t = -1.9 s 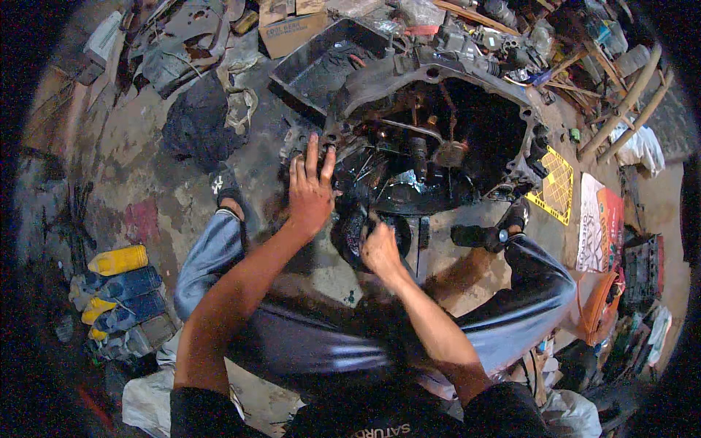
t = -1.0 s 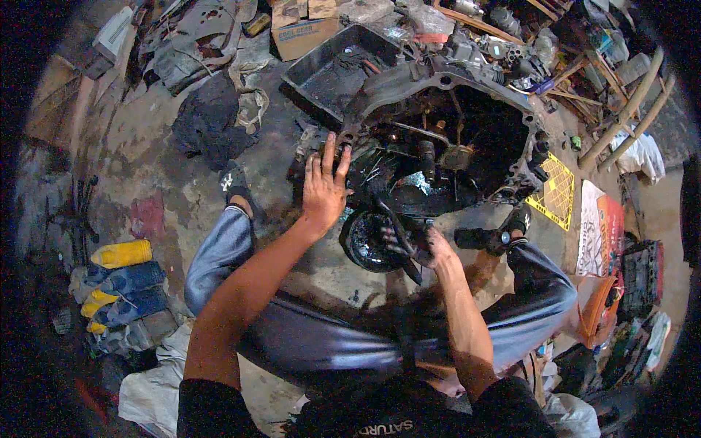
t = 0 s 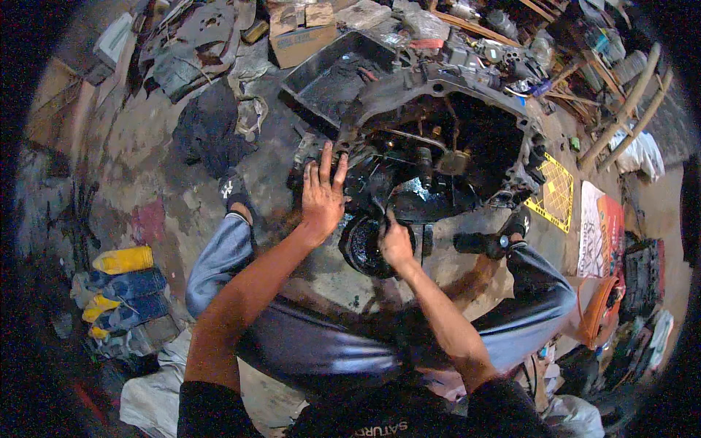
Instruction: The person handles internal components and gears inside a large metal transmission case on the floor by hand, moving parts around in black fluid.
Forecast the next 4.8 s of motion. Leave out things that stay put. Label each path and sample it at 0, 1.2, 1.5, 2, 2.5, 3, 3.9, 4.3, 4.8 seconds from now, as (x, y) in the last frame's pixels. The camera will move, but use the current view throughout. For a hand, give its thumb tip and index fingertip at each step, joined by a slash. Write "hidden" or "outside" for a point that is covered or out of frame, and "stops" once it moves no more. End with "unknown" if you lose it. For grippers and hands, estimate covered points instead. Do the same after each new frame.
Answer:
long black-handled cleaning brush: (387, 219) (401, 243) stops
dark plastic bottle with grey cap: (480, 242) (474, 245) (474, 253) (332, 233) (347, 234) (343, 235) (328, 246) (336, 244) (328, 250)
left hand: (348, 196)/(342, 155) (455, 261)/(458, 243) (461, 283)/(453, 229) (340, 245)/(321, 210) (356, 244)/(333, 220) (351, 241)/(329, 222) (335, 249)/(313, 221) (341, 257)/(317, 225) (340, 245)/(318, 223)
right hand: (386, 233)/(390, 210) (488, 237)/(487, 232) (485, 249)/(487, 225) (394, 196)/(394, 201) (384, 167)/(375, 169) (387, 161)/(381, 156) (375, 183)/(366, 170) (373, 162)/(374, 167) (380, 152)/(374, 166)

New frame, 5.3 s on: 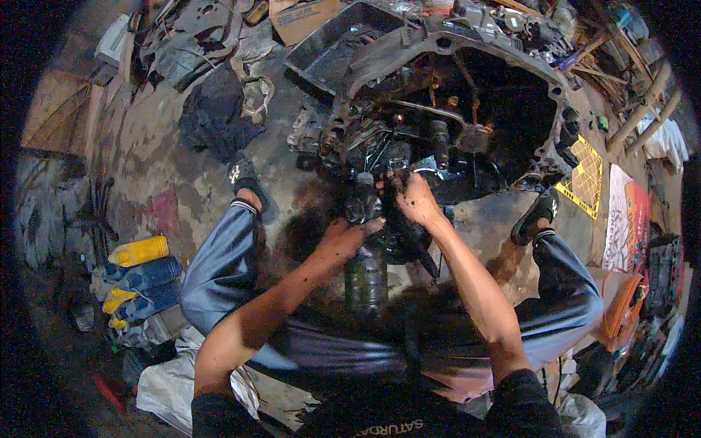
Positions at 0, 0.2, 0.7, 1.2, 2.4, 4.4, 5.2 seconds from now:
dark plastic bottle with grey cap: (365, 250) (387, 244) (430, 246) (431, 240) (427, 240) (426, 240) (436, 246)
left hand: (380, 221)/(376, 220) (402, 219)/(401, 218) (384, 220)/(371, 189) (368, 202)/(367, 171) (350, 191)/(355, 171) (340, 199)/(350, 162) (354, 208)/(361, 178)
right hand: (388, 181)/(389, 181) (395, 191)/(393, 183) (399, 199)/(419, 171) (407, 198)/(435, 170) (396, 228)/(402, 185) (394, 224)/(397, 183) (400, 228)/(406, 189)

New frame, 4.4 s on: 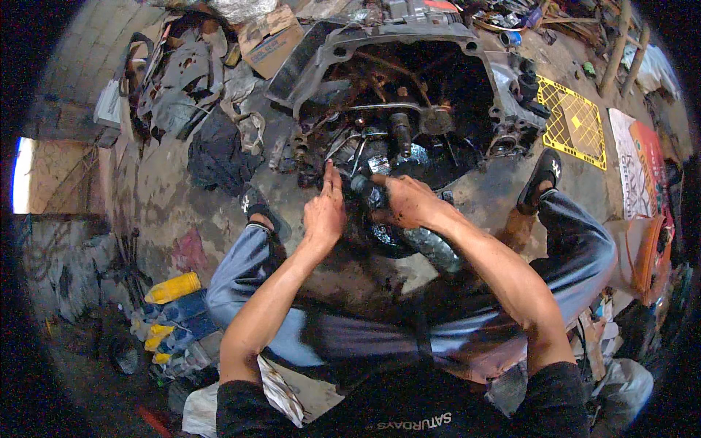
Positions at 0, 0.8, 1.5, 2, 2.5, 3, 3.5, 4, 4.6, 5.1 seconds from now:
long black-handled cleaning brush: hidden hidden hidden hidden (404, 210) (404, 210) (404, 210) (404, 210) (404, 210) (388, 203)
dark plastic bottle with grey cap: (410, 224) (416, 229) (408, 215) (393, 211) (468, 203) (520, 204) (508, 196) (515, 197) (507, 196) (507, 196)
left hand: (334, 205)/(334, 171) (348, 210)/(349, 182) (339, 196)/(332, 159) (329, 186)/(323, 178) (396, 194)/(397, 185) (507, 215)/(516, 185) (504, 200)/(511, 182) (505, 204)/(514, 183) (383, 249)/(398, 228) (350, 212)/(356, 186)
right hand: (380, 216)/(377, 179) (385, 219)/(386, 183) (380, 200)/(386, 163) (365, 210)/(360, 168) (469, 220)/(479, 165) (530, 217)/(530, 192) (516, 202)/(518, 188) (519, 204)/(525, 178) (480, 206)/(479, 185) (398, 196)/(396, 174)

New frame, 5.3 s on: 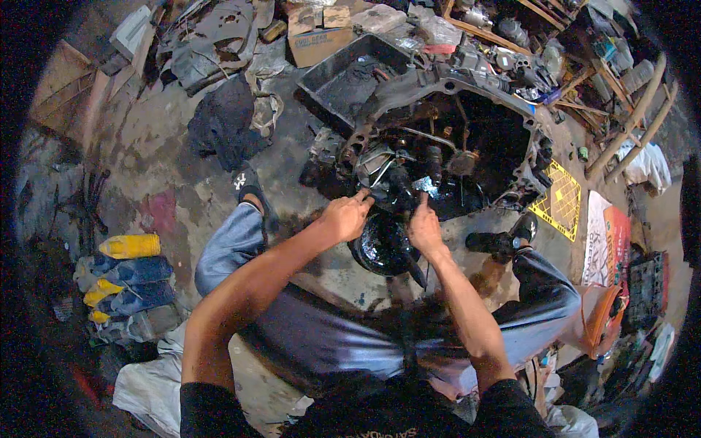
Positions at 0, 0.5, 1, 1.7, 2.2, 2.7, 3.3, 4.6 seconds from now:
long black-handled cleaning brush: (410, 228) (398, 216) (395, 218) (398, 216) (401, 213) (398, 202) (394, 212) (412, 224)
left hand: (363, 220)/(371, 200) (363, 223)/(373, 202) (358, 222)/(369, 201) (358, 221)/(370, 201) (357, 216)/(369, 192) (356, 226)/(368, 203) (355, 222)/(369, 200) (359, 229)/(358, 204)
right hand: (410, 216)/(424, 194) (406, 212)/(407, 213) (401, 219)/(404, 220) (405, 221)/(407, 218) (407, 221)/(404, 212) (398, 202)/(402, 203) (401, 216)/(400, 215) (411, 230)/(412, 229)

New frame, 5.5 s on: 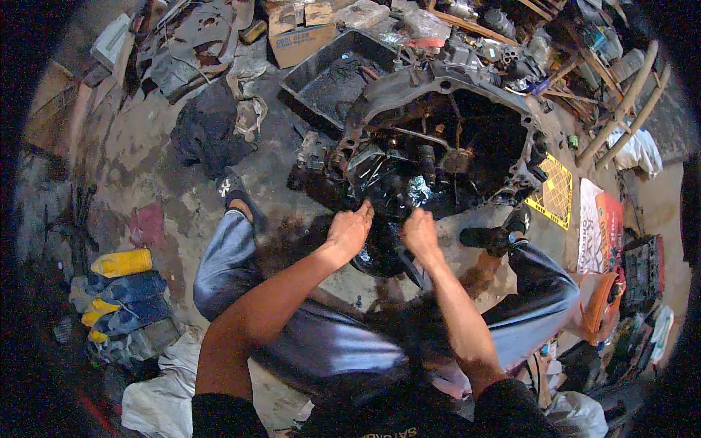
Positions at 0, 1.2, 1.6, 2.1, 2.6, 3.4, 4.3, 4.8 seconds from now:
long black-handled cleaning brush: (405, 222) (392, 220) (386, 217) (386, 201) (370, 212) (381, 207) (383, 203) (384, 199)
left hand: (359, 229)/(368, 208) (353, 222)/(361, 199) (344, 217)/(352, 199) (363, 199)/(367, 164) (339, 216)/(347, 192) (347, 216)/(352, 201) (352, 218)/(352, 207) (343, 224)/(353, 204)
right hand: (411, 218)/(411, 222) (394, 224)/(394, 208) (389, 217)/(390, 216) (388, 204)/(390, 194) (380, 215)/(378, 209) (387, 206)/(388, 207) (389, 207)/(386, 204) (385, 205)/(385, 199)

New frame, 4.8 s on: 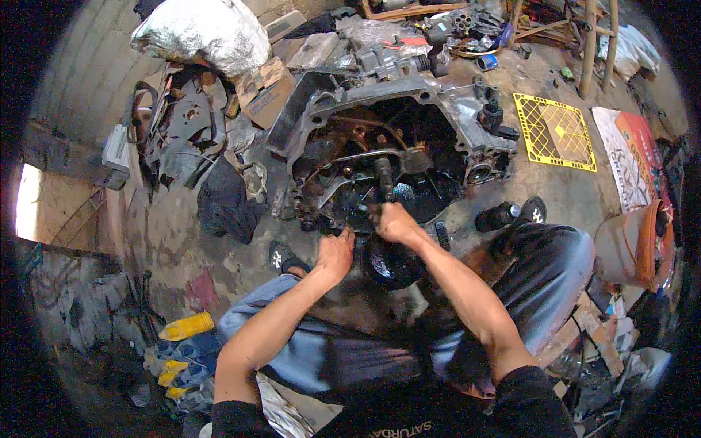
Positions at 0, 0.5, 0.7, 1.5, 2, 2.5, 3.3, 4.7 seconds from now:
long black-handled cleaning brush: (376, 217) (375, 214) (374, 220) (373, 213) (379, 214) (385, 236) (387, 237) (395, 241)
right hand: (378, 222)/(378, 217) (377, 223)/(374, 218) (375, 226)/(374, 222) (382, 222)/(378, 218) (388, 226)/(387, 219) (390, 232)/(388, 228) (391, 231)/(393, 228) (401, 231)/(402, 225)

